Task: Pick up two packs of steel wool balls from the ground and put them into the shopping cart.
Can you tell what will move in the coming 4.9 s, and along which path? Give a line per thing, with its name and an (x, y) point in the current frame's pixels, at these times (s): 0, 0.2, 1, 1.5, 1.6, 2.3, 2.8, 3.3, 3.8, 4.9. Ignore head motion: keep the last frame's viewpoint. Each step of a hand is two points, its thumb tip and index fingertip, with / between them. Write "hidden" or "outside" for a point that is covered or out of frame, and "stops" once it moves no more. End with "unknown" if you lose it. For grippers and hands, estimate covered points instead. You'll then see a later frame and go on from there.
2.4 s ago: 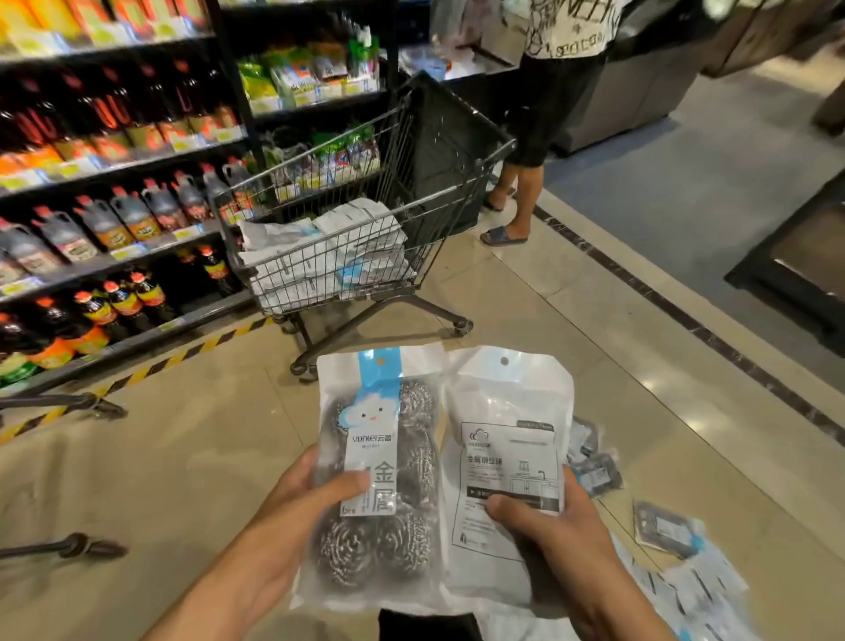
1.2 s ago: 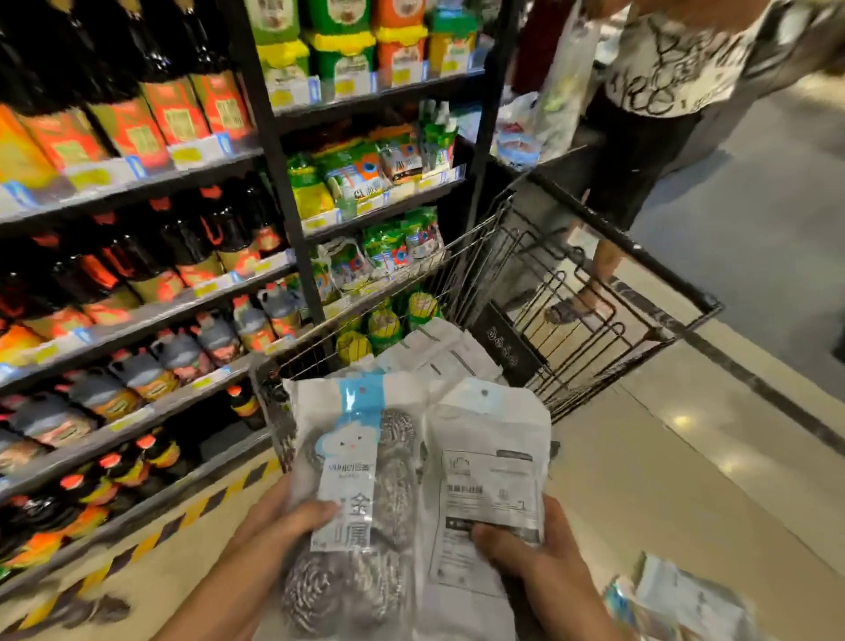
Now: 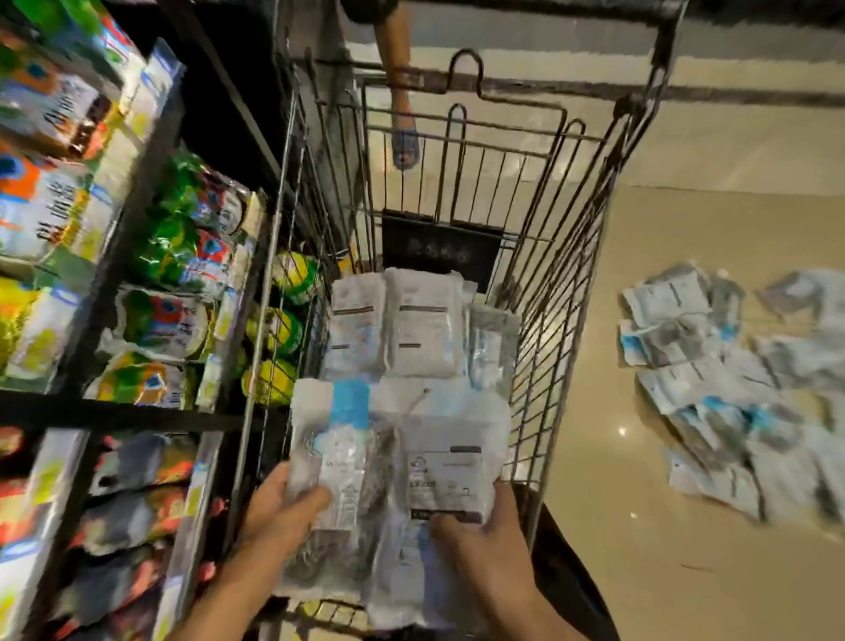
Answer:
steel wool pack with clear front and blue label: (338, 489) (336, 483) (386, 476) (386, 474) (384, 479) (411, 466) (411, 466) hidden hidden hidden
white-backed steel wool pack: (442, 500) (424, 492) (461, 477) (464, 475) (463, 480) outside hidden hidden hidden hidden
left hand: (330, 502)/(327, 477) (344, 485)/(330, 465) (364, 481)/(372, 470) (373, 485)/(350, 446) (366, 500)/(357, 460) (482, 609)/(504, 599) outside outside outside outside
right hand: (433, 523)/(464, 485) (420, 513)/(446, 484) (458, 507)/(503, 484) (434, 521)/(458, 484) (430, 520)/(446, 491) outside outside outside outside outside

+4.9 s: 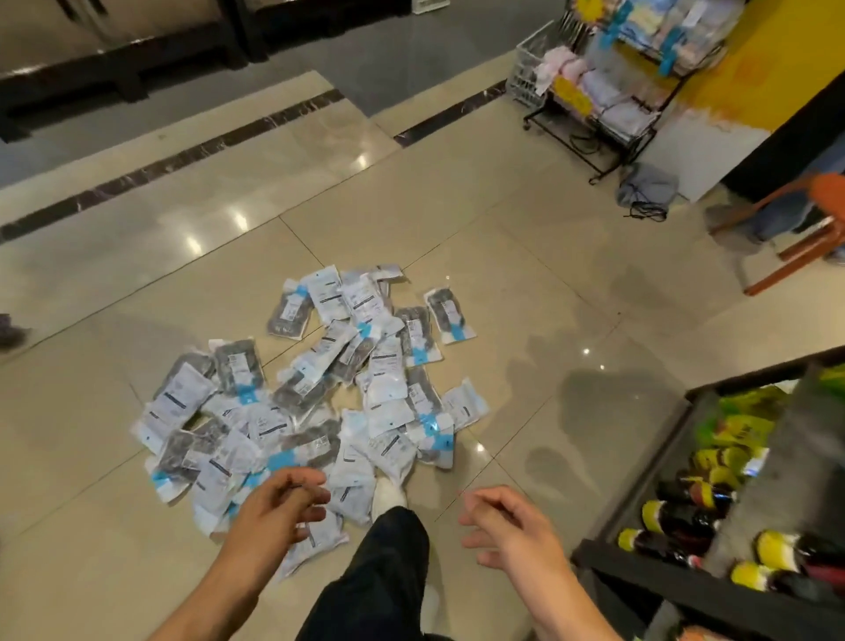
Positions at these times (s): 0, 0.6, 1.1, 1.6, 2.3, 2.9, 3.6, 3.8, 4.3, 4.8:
white-backed steel wool pack: (385, 370) (385, 370) (385, 370) (388, 374) (392, 367) (379, 354) (358, 465) (338, 593) outside outside
steel wool pack with clear front and blue label: (422, 402) (422, 402) (422, 402) (423, 412) (469, 384) (494, 320) (463, 351) (426, 407) outside outside
left hand: (307, 487)/(323, 486) (364, 376)/(369, 377) (386, 370)/(376, 367) (394, 372)/(383, 374) (398, 362)/(399, 348) (378, 366)/(373, 323) (360, 463)/(338, 433) (341, 618)/(301, 577) outside unknown
right hand: (469, 505)/(463, 507) (451, 381)/(450, 384) (427, 385)/(433, 383) (417, 391)/(428, 392) (464, 369)/(473, 363) (500, 311)/(496, 289) (474, 340)/(453, 311) (437, 399)/(408, 376) outside outside

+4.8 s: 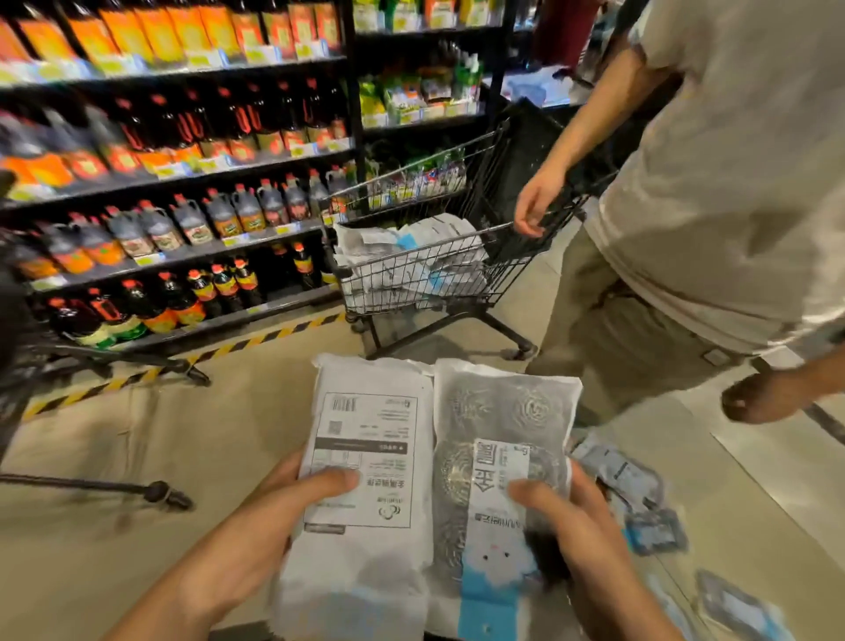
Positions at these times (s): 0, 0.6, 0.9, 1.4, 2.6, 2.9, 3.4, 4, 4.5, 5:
white-backed steel wool pack: (362, 492) (364, 525) (387, 513) (399, 454) (404, 190) (413, 158) (449, 179) (456, 219) (463, 227) (460, 212)
steel wool pack with clear front and blue label: (502, 496) (503, 513) (526, 520) (522, 466) (464, 207) (458, 194) (463, 220) (467, 254) (476, 257) (477, 221)
left hand: (353, 489)/(369, 455) (379, 545)/(366, 491) (398, 526)/(389, 472) (393, 447)/(402, 420) (407, 189)/(401, 194) (418, 155)/(412, 160) (445, 178)/(448, 176) (452, 220)/(458, 217) (456, 228)/(454, 218) (442, 215)/(440, 207)
right hand: (505, 493)/(513, 458) (507, 525)/(508, 484) (528, 520)/(532, 476) (531, 457)/(532, 428) (466, 207)/(467, 204) (459, 190)/(466, 193) (469, 208)/(469, 224) (475, 250)/(482, 268) (466, 252)/(482, 272) (466, 213)/(474, 220)

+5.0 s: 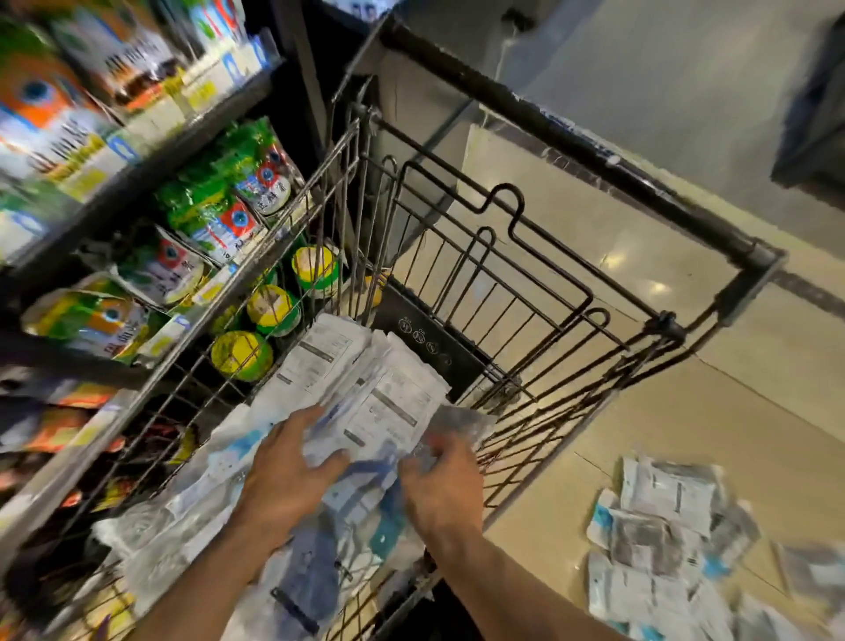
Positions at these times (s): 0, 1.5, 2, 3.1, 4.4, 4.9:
left hand: (344, 455)/(322, 410) outside outside unknown
right hand: (404, 444)/(424, 429) outside unknown

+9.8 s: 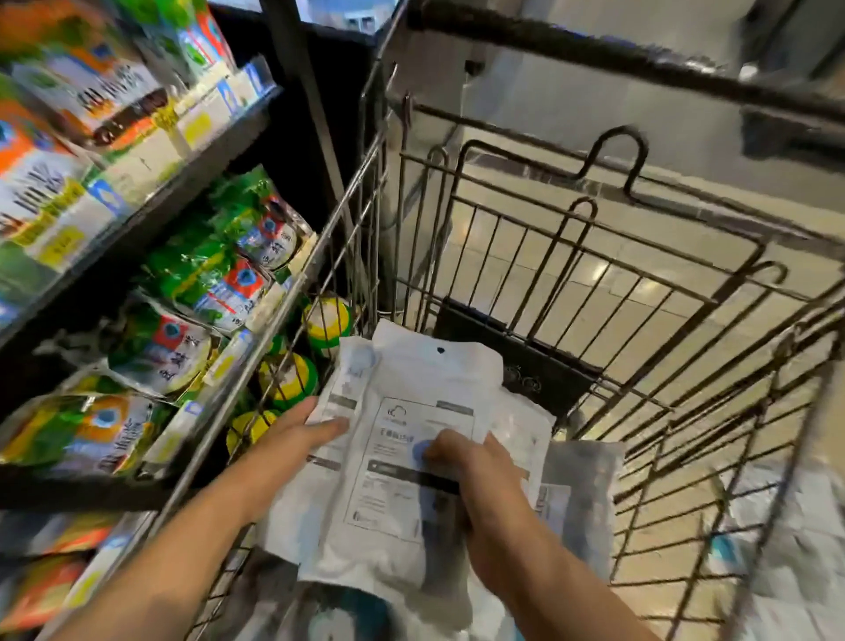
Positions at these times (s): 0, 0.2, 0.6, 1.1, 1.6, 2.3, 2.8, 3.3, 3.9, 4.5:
white-backed steel wool pack: (407, 465) (410, 457) (415, 453) (425, 462) (425, 462) (425, 462) hidden hidden hidden hidden
left hand: (352, 418)/(340, 398) (351, 430)/(352, 419) (338, 430)/(336, 418) (232, 591)/(256, 555) unknown
right hand: (422, 460)/(427, 437) (419, 445)/(430, 422) (440, 427)/(463, 423) (491, 630)/(500, 581) unknown

